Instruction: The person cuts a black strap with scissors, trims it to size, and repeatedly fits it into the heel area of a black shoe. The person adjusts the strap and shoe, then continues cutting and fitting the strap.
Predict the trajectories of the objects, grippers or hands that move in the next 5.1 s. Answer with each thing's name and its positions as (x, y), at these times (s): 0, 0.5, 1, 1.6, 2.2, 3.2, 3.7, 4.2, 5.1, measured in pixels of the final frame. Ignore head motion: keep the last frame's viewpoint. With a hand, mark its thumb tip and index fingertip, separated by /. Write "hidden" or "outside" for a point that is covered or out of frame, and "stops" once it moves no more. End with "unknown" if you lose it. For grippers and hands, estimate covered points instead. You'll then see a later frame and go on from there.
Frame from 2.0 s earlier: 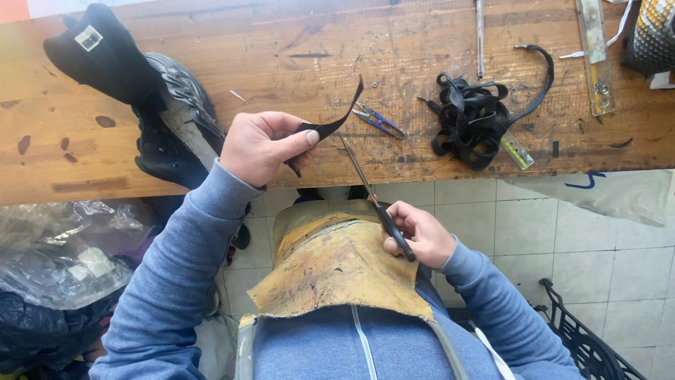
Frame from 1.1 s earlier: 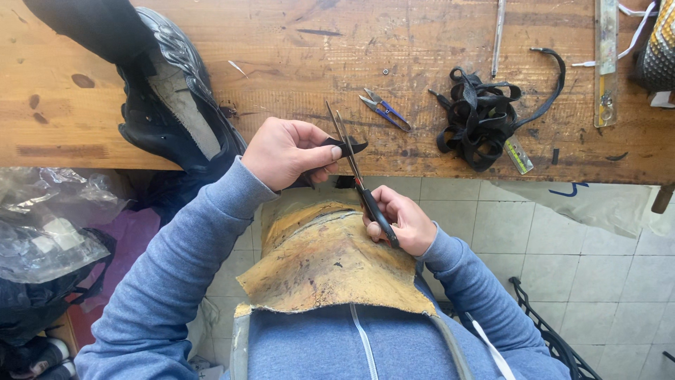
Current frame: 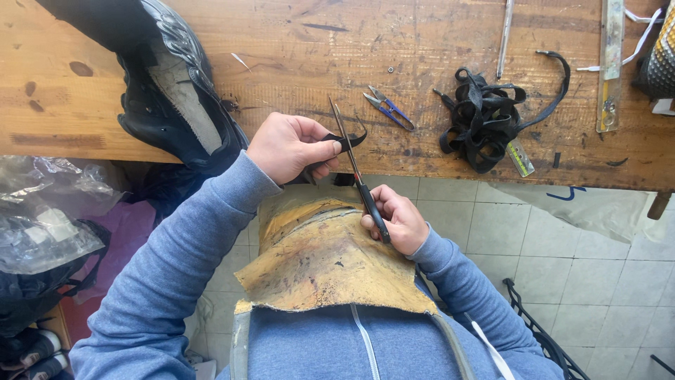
large scissors with black and red handles: (359, 179) (360, 179) (398, 142) (362, 125) (383, 124) (389, 137) (390, 138) (391, 139) (388, 146)
black strap piece: (336, 140) (335, 138) (336, 151) (346, 174) (348, 175) (345, 170) stops
left hand: (340, 151)/(338, 149) (340, 149)/(336, 145) (339, 161)/(338, 157) (348, 186)/(348, 158) (311, 140)/(307, 138) (344, 174)/(344, 168) (347, 176)/(347, 168) (349, 180)/(352, 171) (350, 180)/(348, 167)
right hand: (359, 221)/(364, 210) (359, 219)/(367, 211) (372, 189)/(382, 180) (350, 184)/(362, 160) (358, 185)/(371, 165) (353, 185)/(371, 175) (358, 188)/(374, 177) (358, 188)/(376, 177) (354, 194)/(371, 183)

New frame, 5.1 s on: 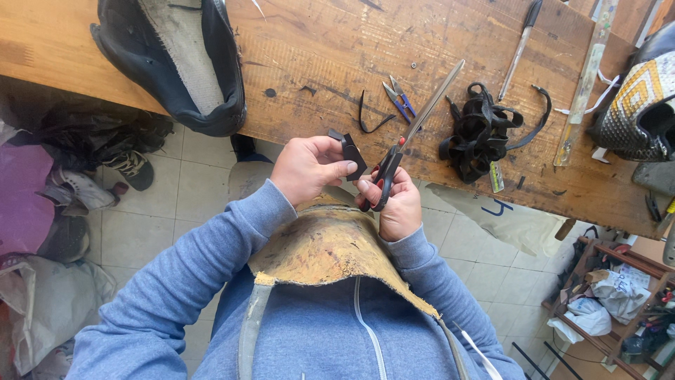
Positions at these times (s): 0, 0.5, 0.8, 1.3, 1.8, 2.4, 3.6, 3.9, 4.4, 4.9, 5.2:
large scissors with black and red handles: (402, 141) (400, 142) (402, 140) (405, 138) (407, 138) (404, 140) (407, 138) (408, 136) (398, 116) stops
left hand: (357, 169)/(355, 154) (359, 171)/(356, 156) (359, 170)/(356, 151) (358, 169)/(355, 149) (358, 169)/(356, 149) (358, 165)/(353, 146) (359, 167)/(355, 147) (359, 167)/(354, 146) (352, 160)/(346, 138) (356, 167)/(352, 142) (362, 176)/(358, 150)
right hand: (358, 184)/(375, 175) (356, 183)/(374, 175) (358, 182)/(375, 174) (361, 180)/(377, 173) (362, 179)/(378, 172) (360, 181)/(376, 174) (362, 176)/(376, 171) (364, 175)/(377, 171) (404, 157)/(417, 154) (376, 154)/(381, 144) (364, 158)/(369, 154)

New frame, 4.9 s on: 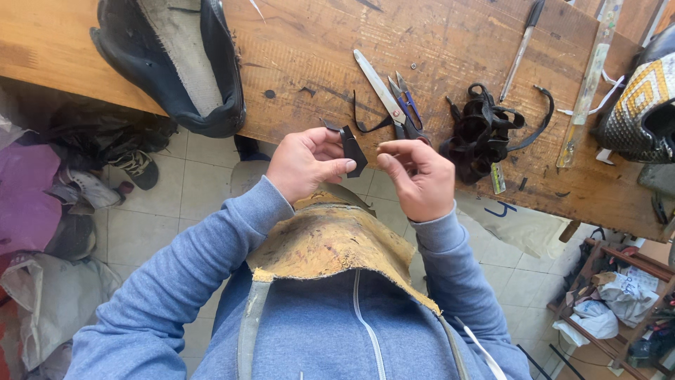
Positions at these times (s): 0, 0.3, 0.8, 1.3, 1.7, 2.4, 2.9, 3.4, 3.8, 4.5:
black strap piece: (353, 151) (357, 158) (360, 162) (361, 161) (361, 161) (366, 156) stops
left hand: (355, 168)/(352, 143) (361, 177)/(357, 151) (361, 181)/(361, 153) (360, 181)/(361, 151) (358, 180)/(360, 150) (360, 183)/(364, 151) (361, 186)/(365, 152) (366, 189)/(365, 158) (369, 178)/(362, 160) (357, 159)/(357, 152)
right hand: (375, 155)/(380, 145) (363, 159)/(368, 155) (366, 159)/(375, 150) (366, 160)/(375, 149) (366, 160)/(377, 148) (374, 151)/(388, 144) stops

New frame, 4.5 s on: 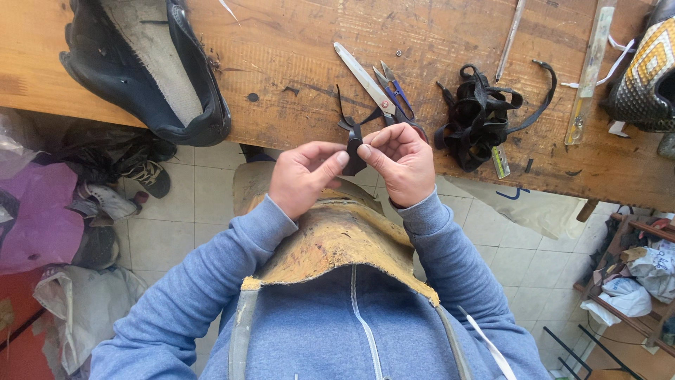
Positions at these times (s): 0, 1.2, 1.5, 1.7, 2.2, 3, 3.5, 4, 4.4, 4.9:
left hand: (345, 156)/(346, 149) (349, 140)/(346, 134) (350, 139)/(347, 134) (349, 138)/(345, 133) (344, 140)/(342, 134) (345, 141)/(343, 136) (346, 147)/(340, 137) stops
right hand: (360, 146)/(376, 141) (361, 167)/(362, 164) (358, 167)/(360, 165) (359, 166)/(361, 166) (360, 161)/(357, 165) (358, 164)/(357, 162) (359, 164)/(356, 162) (344, 174)/(359, 162) (343, 179)/(356, 164) (362, 165)/(358, 166)

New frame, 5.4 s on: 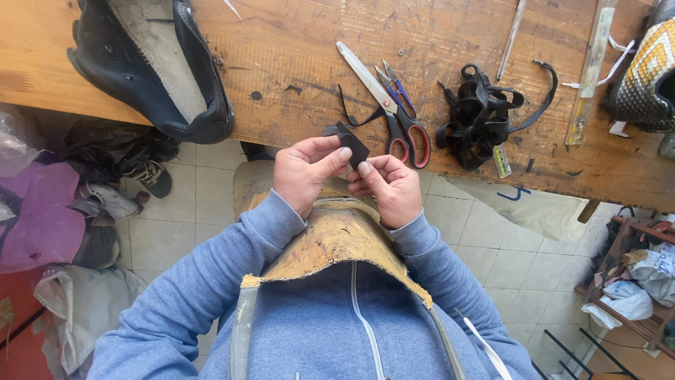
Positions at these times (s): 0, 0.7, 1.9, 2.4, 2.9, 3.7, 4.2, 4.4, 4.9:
large scissors with black and red handles: (388, 103) (388, 103) (388, 103) (388, 103) (388, 103) (388, 103) (386, 104) (402, 117) (367, 175)
black strap piece: (353, 146) (352, 147) (351, 147) (348, 147) (344, 145) (337, 140) (333, 133) (329, 125) (337, 108)
left hand: (348, 151)/(342, 138) (345, 147)/(338, 138) (348, 148)/(339, 138) (346, 147)/(336, 136) (346, 149)/(333, 136) (340, 144)/(326, 127) (336, 139)/(321, 120) (333, 132)/(317, 112) (340, 112)/(325, 93)
right hand: (362, 165)/(361, 165) (360, 166)/(358, 165) (357, 168)/(355, 167) (352, 167)/(352, 167) (349, 168)/(349, 168) (375, 158)/(375, 153) (403, 148)/(413, 135) (405, 167)/(410, 156) (367, 222)/(370, 204)

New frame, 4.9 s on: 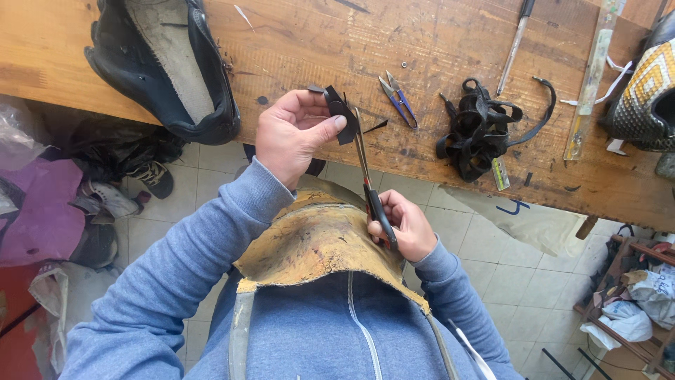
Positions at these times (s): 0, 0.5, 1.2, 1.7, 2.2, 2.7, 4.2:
large scissors with black and red handles: (368, 182) (366, 177) stops
left hand: (345, 118)/(331, 99) (345, 115)/(331, 102) (345, 111)/(333, 97) (344, 112)/(333, 98) (345, 111)/(335, 98) (343, 115)/(335, 108) (345, 130)/(343, 132)
right hand: (367, 228)/(370, 211) (364, 223)/(371, 211) (367, 220)/(373, 210) (365, 218)/(372, 208) stops

